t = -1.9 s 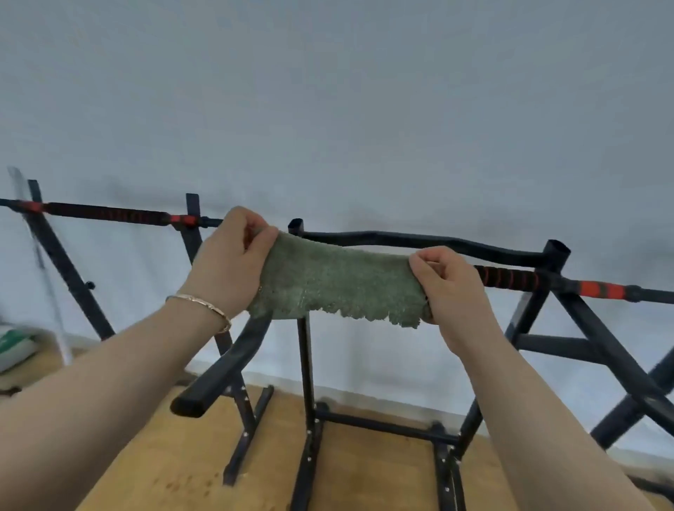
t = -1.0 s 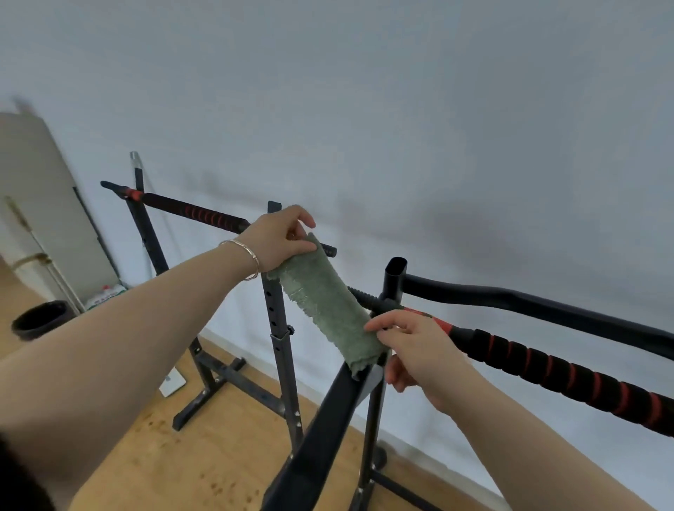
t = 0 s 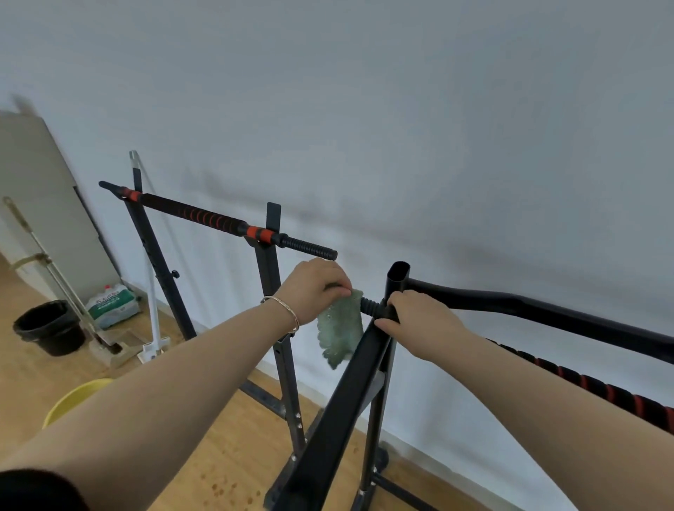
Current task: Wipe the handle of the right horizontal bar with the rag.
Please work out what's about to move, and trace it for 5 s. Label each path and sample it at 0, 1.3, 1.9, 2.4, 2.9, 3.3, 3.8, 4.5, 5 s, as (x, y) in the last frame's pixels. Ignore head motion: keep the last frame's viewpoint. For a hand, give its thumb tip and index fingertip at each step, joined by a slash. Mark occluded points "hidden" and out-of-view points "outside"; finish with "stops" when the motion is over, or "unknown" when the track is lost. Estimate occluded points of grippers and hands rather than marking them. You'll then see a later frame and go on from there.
green rag: (340, 327) (351, 323) (357, 331) (355, 331) (402, 315) (423, 340) (421, 358) (428, 372) (424, 375)
black and red bar with foam grip: (569, 376) (509, 373) (587, 378) (597, 389) (625, 393) (605, 394) (618, 391) (623, 400) (644, 410)
left hand: (347, 288)/(347, 291) (364, 289)/(346, 297) (382, 286)/(360, 301) (380, 289)/(354, 312) (398, 270)/(396, 299) (446, 344)/(433, 324) (464, 349)/(430, 334) (469, 360)/(436, 341) (472, 367)/(442, 354)
right hand: (376, 319)/(397, 320) (397, 305)/(424, 344) (408, 310)/(413, 317) (407, 327)/(442, 340) (417, 339)/(460, 355) (461, 312)/(476, 359) (476, 341)/(475, 335) (495, 325)/(519, 365) (513, 351)/(532, 365)

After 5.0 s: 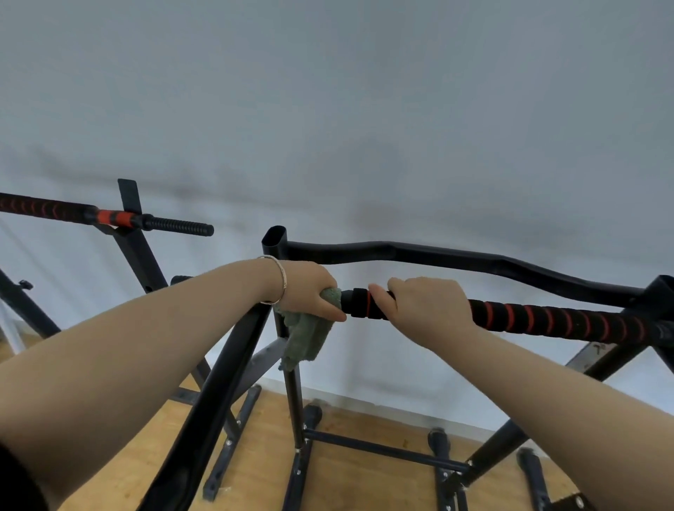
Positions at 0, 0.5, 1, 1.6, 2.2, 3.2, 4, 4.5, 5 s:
green rag: (306, 331) (311, 333) (316, 329) (329, 316) (376, 294) (367, 325) (370, 325) (374, 326) (368, 317)
black and red bar with foam grip: (484, 315) (478, 318) (481, 317) (481, 309) (476, 304) (474, 308) (475, 315) (469, 305) (466, 305)
left hand: (347, 313)/(323, 308) (349, 313)/(320, 311) (350, 307)/(318, 308) (354, 292)/(324, 294) (391, 260)/(396, 282) (405, 316)/(382, 302) (405, 325)/(386, 308) (400, 314)/(381, 292) (399, 317)/(383, 313)
right hand: (376, 291)/(396, 299) (375, 297)/(380, 296) (378, 284)/(407, 304) (404, 302)/(401, 278) (421, 276)/(433, 309) (417, 285)/(440, 300) (413, 280)/(446, 323) (439, 298)/(436, 291) (436, 299)/(442, 298)

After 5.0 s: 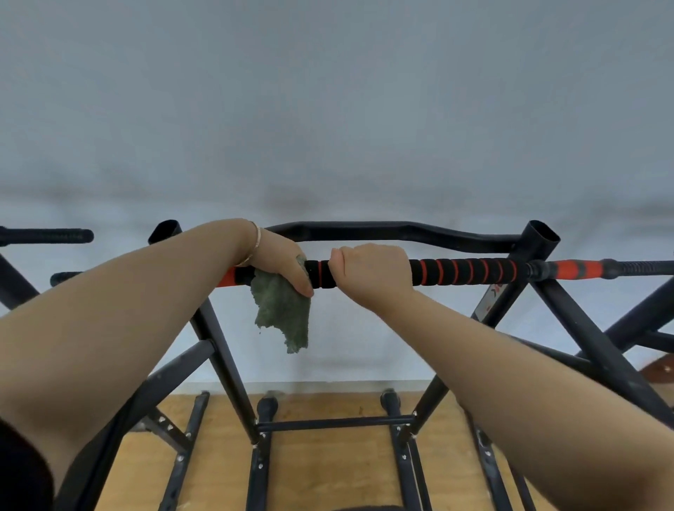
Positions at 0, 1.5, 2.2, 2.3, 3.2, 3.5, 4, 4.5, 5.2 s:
green rag: (282, 302) (286, 295) (323, 293) (328, 294) (334, 306) (324, 311) (318, 308) (328, 296) (346, 286)
left hand: (313, 297)/(298, 296) (281, 270)/(283, 244) (270, 248)/(273, 250) (278, 259)/(268, 276) (284, 294)/(269, 289) (295, 305)/(277, 300) (293, 306)/(281, 299) (295, 292)/(269, 282) (293, 299)/(274, 286)
right hand: (349, 272)/(353, 271) (300, 243)/(302, 252) (365, 234)/(352, 227) (371, 231)/(356, 225) (314, 259)/(326, 273) (320, 276)/(327, 275) (309, 279)/(321, 279) (311, 249)/(334, 271) (365, 251)/(358, 248)

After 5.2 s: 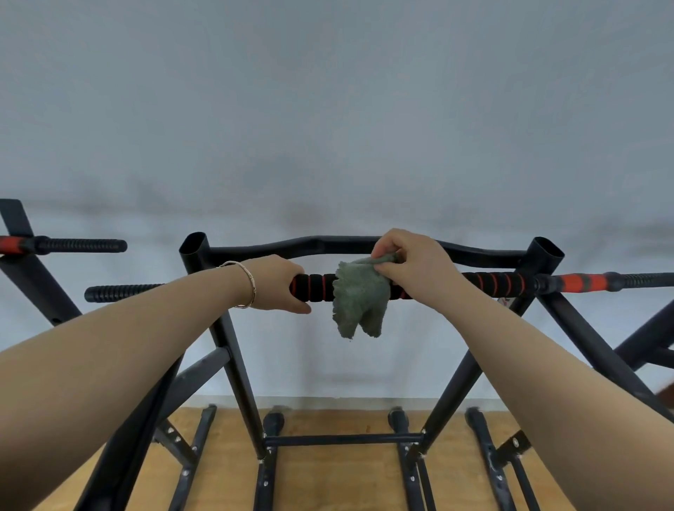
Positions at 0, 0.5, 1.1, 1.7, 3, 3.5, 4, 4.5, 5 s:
green rag: (361, 295) (369, 305) (385, 311) (384, 305) (384, 307) (382, 290) (388, 282) (418, 291) (402, 310)
left hand: (310, 308)/(292, 295) (348, 308)/(334, 297) (343, 302)/(324, 285) (339, 285)/(326, 278) (342, 293)/(323, 283) (363, 289)/(333, 284) (365, 294)/(340, 288) (363, 292)/(340, 288) (379, 264)/(351, 289)
right hand: (379, 262)/(372, 259) (361, 281)/(377, 287) (363, 271)/(375, 278) (365, 264)/(377, 275) (368, 263)/(378, 273) (403, 257)/(417, 275) (403, 255)/(404, 252) (426, 263)/(411, 253) (392, 281)/(401, 283)

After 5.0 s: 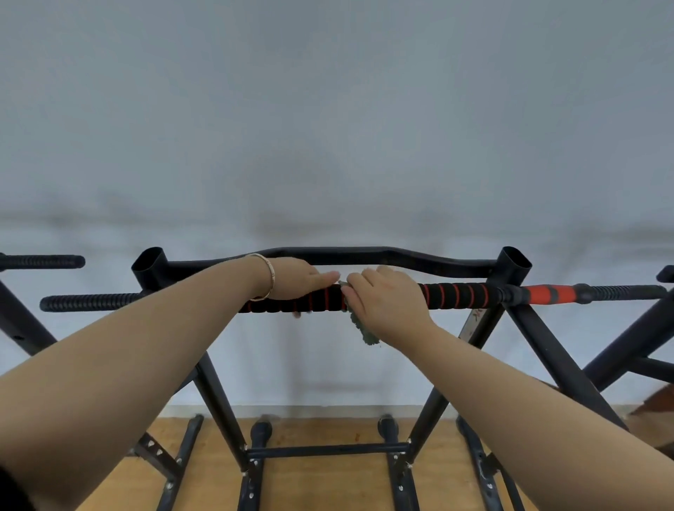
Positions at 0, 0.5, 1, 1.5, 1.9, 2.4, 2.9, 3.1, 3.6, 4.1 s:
green rag: (363, 326) (381, 317) (360, 329) (357, 333) (378, 326) (363, 326) (357, 337) (359, 330) (359, 322) (339, 316)
black and red bar with foam grip: (341, 297) (343, 299) (340, 306) (344, 309) (352, 306) (352, 304) (354, 312) (351, 307) (334, 302) (334, 300)
left hand: (339, 278)/(313, 303) (325, 292)/(310, 291) (330, 323)/(310, 319) (332, 330)/(316, 326) (327, 322)/(306, 303) (323, 322)/(306, 315) (319, 328)/(303, 331) (320, 325)/(300, 321) (290, 319)/(268, 300) (274, 325)/(262, 315)
right hand: (354, 295)/(363, 297) (360, 280)/(369, 291) (359, 295)/(367, 299) (360, 297)/(371, 310) (344, 278)/(365, 299) (344, 272)/(364, 296) (358, 316)/(367, 313) (347, 285)/(364, 300) (333, 271)/(355, 290) (335, 303)/(334, 284)

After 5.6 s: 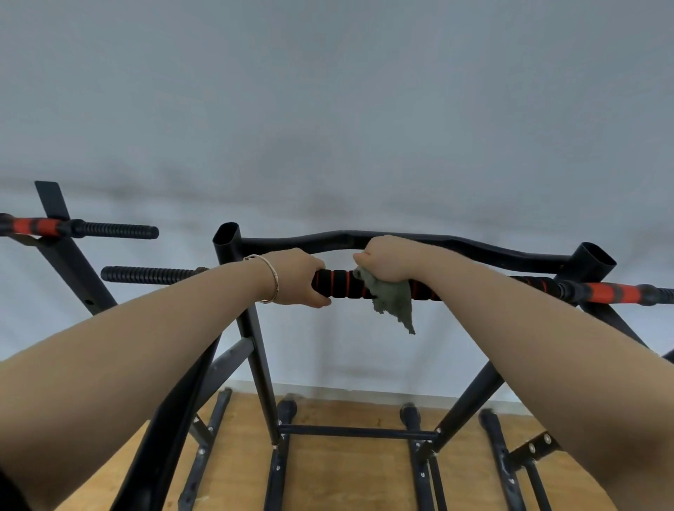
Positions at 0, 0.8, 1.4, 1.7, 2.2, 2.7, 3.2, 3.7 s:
green rag: (391, 296) (465, 275) (449, 305) (448, 298) (446, 292) (455, 284) (435, 304) (439, 304)
left hand: (328, 299)/(312, 288) (414, 301)/(396, 284) (401, 303)/(375, 294) (398, 302)/(375, 290) (427, 270)/(422, 272) (418, 249)/(415, 251) (386, 260)/(382, 260) (376, 273)/(370, 268)
right hand: (359, 251)/(375, 271) (463, 218)/(466, 245) (446, 262)/(481, 282) (436, 261)/(437, 258) (442, 253)/(446, 244) (472, 250)/(467, 235) (432, 267)/(434, 268) (428, 264)/(435, 271)

